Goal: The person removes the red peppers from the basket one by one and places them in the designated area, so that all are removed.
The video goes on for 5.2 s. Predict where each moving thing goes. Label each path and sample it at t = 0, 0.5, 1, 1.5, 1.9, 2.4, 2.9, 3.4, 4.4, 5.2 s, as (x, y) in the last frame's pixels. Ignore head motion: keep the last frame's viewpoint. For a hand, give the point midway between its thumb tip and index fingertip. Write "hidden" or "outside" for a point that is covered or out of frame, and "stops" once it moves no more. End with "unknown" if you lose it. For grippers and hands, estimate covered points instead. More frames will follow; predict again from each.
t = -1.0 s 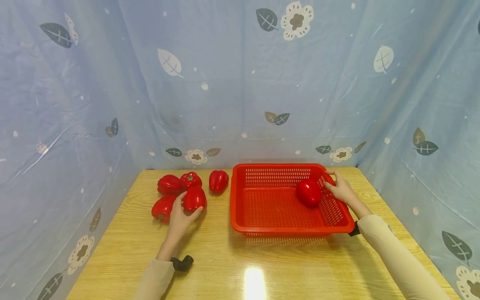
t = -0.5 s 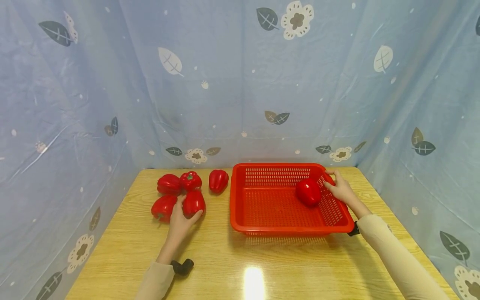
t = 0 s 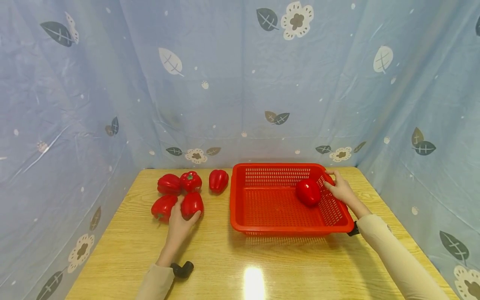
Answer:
left hand: (191, 205) (190, 205) (190, 201) (193, 192) (198, 187) (207, 181) (214, 178) (222, 175) (245, 164) (264, 163)

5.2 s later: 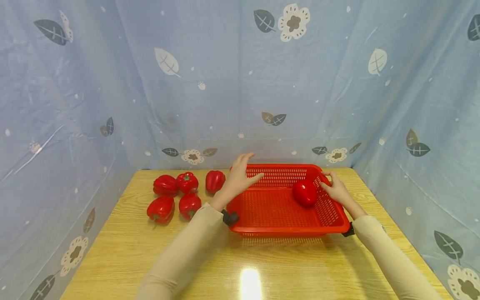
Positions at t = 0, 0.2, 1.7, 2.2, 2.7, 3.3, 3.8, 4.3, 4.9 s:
left hand: (261, 164) (265, 165) (291, 176) (296, 181) (302, 184) (303, 184) (308, 185) stops

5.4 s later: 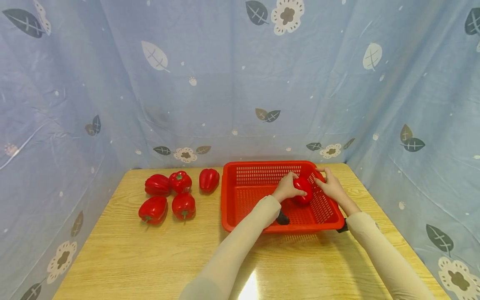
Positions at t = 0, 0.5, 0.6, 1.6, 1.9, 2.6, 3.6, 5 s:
red bell pepper: (302, 191) (302, 188) (302, 187) (298, 183) (297, 183) (293, 182) (289, 180) (274, 176)
left hand: (304, 186) (304, 183) (303, 182) (298, 179) (298, 179) (295, 179) (291, 176) (274, 172)

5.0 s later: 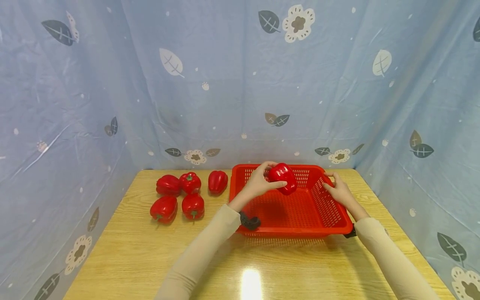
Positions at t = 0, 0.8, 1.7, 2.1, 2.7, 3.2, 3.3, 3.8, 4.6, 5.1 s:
red bell pepper: (283, 178) (272, 177) (257, 178) (250, 179) (237, 179) (225, 181) (223, 181) (217, 184) (216, 193) (216, 196)
left hand: (283, 175) (272, 173) (256, 173) (249, 175) (236, 174) (225, 176) (223, 177) (216, 180) (217, 190) (217, 192)

